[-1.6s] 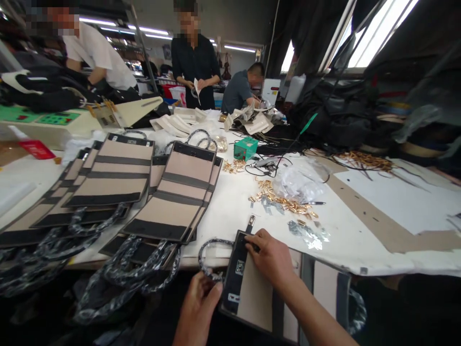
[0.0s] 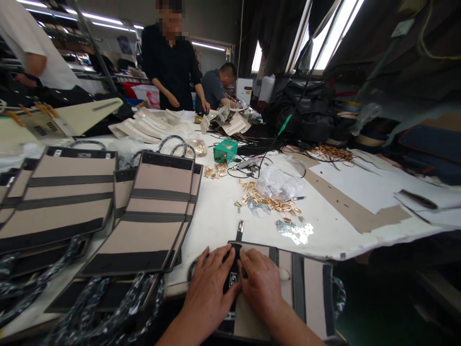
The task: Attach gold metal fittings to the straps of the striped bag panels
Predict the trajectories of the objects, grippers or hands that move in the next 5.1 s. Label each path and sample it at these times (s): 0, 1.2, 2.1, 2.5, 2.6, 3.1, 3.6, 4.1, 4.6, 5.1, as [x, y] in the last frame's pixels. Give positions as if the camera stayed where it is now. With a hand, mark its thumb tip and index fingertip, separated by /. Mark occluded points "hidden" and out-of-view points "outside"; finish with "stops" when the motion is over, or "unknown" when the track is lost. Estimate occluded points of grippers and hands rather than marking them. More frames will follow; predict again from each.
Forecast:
striped bag panel with wrapped handles: [281, 291] [281, 260] [281, 260] [281, 260] [281, 260] [281, 260] [281, 260] [274, 288] [274, 293] [278, 296]
awl-like tool with wrapped grip: [284, 275] hidden hidden hidden hidden hidden hidden hidden [258, 243] [243, 240]
small silver backing plate: hidden [258, 212] [232, 248] [230, 246] [229, 246] [231, 246] [232, 245] [237, 253] stops
left hand: [233, 282]/[239, 252] [228, 283]/[235, 256] [238, 293]/[233, 252] [229, 277]/[230, 251] [223, 261]/[225, 243] [223, 259]/[223, 254] [233, 254]/[226, 256] [234, 248]/[227, 251] stops
right hand: [244, 263]/[237, 252] [259, 218]/[255, 218] [242, 253]/[236, 254] [242, 254]/[235, 252] [243, 254]/[235, 251] [244, 255]/[236, 250] [243, 253]/[237, 250] [246, 237]/[246, 242] [275, 216]/[271, 231] [239, 221]/[241, 241]

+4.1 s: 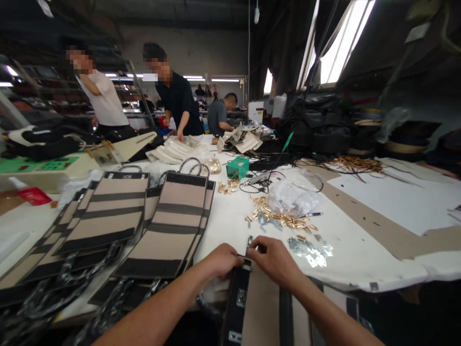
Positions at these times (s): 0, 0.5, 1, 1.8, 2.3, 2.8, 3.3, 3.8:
striped bag panel with wrapped handles: [288, 317] [287, 324] [293, 328] [293, 322] [297, 336] [295, 330] [295, 330] [297, 334]
awl-like tool with wrapped grip: hidden [262, 259] [247, 255] [250, 251] [237, 252] [251, 251] [246, 253] [244, 251]
right hand: [252, 253]/[253, 258] [280, 232]/[276, 247] [243, 235]/[246, 256] [241, 237]/[246, 257] [226, 244]/[235, 261] [243, 237]/[249, 257] [239, 242]/[247, 262] [240, 238]/[247, 257]

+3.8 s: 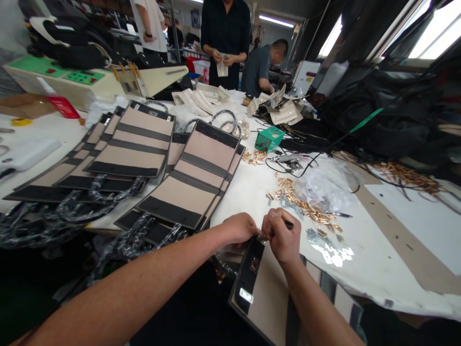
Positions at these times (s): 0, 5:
striped bag panel with wrapped handles: [293, 302] [109, 131]
striped bag panel with wrapped handles: [194, 173] [203, 280]
left hand: [260, 231]/[254, 239] [264, 258]/[265, 255]

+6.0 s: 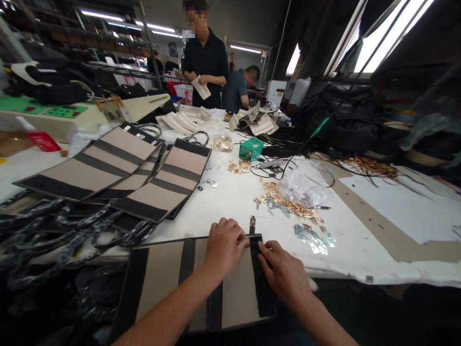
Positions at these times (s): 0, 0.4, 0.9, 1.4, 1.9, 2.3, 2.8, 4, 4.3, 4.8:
small silver backing plate: hidden hidden hidden hidden hidden [271, 214] [250, 242] stops
left hand: [245, 243]/[245, 243] [248, 259]/[252, 242] [246, 259]/[253, 241] [246, 259]/[253, 241] [245, 262]/[250, 241] [246, 263]/[250, 242] [246, 263]/[250, 241] [249, 245]/[253, 244] stops
right hand: [262, 255]/[257, 243] [261, 251]/[255, 238] [261, 251]/[255, 238] [260, 252]/[254, 238] [272, 217]/[272, 217] [273, 214]/[272, 218] [257, 241]/[255, 246] [259, 242]/[255, 245] [258, 244]/[255, 242] [300, 227]/[298, 224]

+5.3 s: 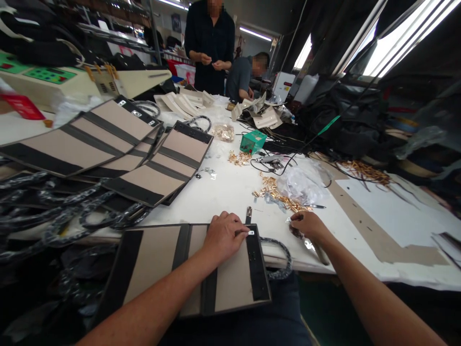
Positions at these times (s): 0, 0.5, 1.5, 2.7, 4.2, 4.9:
awl-like tool with wrapped grip: [320, 252] [309, 245] [276, 227] [269, 223] [260, 225] [260, 223]
square perforated metal plate: [294, 227] [251, 257] stops
left hand: [246, 234]/[248, 233] [245, 234]/[249, 233] [246, 234]/[249, 233] [245, 233]/[235, 235] stops
right hand: [292, 224]/[291, 223] [255, 254]/[251, 255] [280, 204]/[279, 203] [266, 207]/[268, 225] [261, 211]/[264, 228] [260, 212]/[263, 228]

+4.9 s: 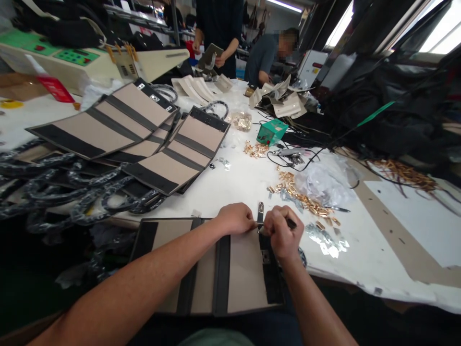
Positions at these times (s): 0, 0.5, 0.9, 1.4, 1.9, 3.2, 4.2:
awl-like tool with wrapped grip: [277, 226] [279, 227] [279, 226] [278, 225] [292, 251] [261, 258] [310, 305]
left hand: [253, 226]/[249, 231] [267, 341]/[269, 270] [249, 319]/[269, 271] [249, 321]/[270, 269] [249, 317]/[270, 268] [247, 314]/[271, 266] [249, 320]/[267, 272]
right hand: [278, 214]/[280, 231] [272, 211]/[274, 228] [273, 211]/[276, 229] [270, 210]/[275, 228] [310, 229]/[311, 245] [247, 249]/[257, 268] [297, 294]/[295, 316]

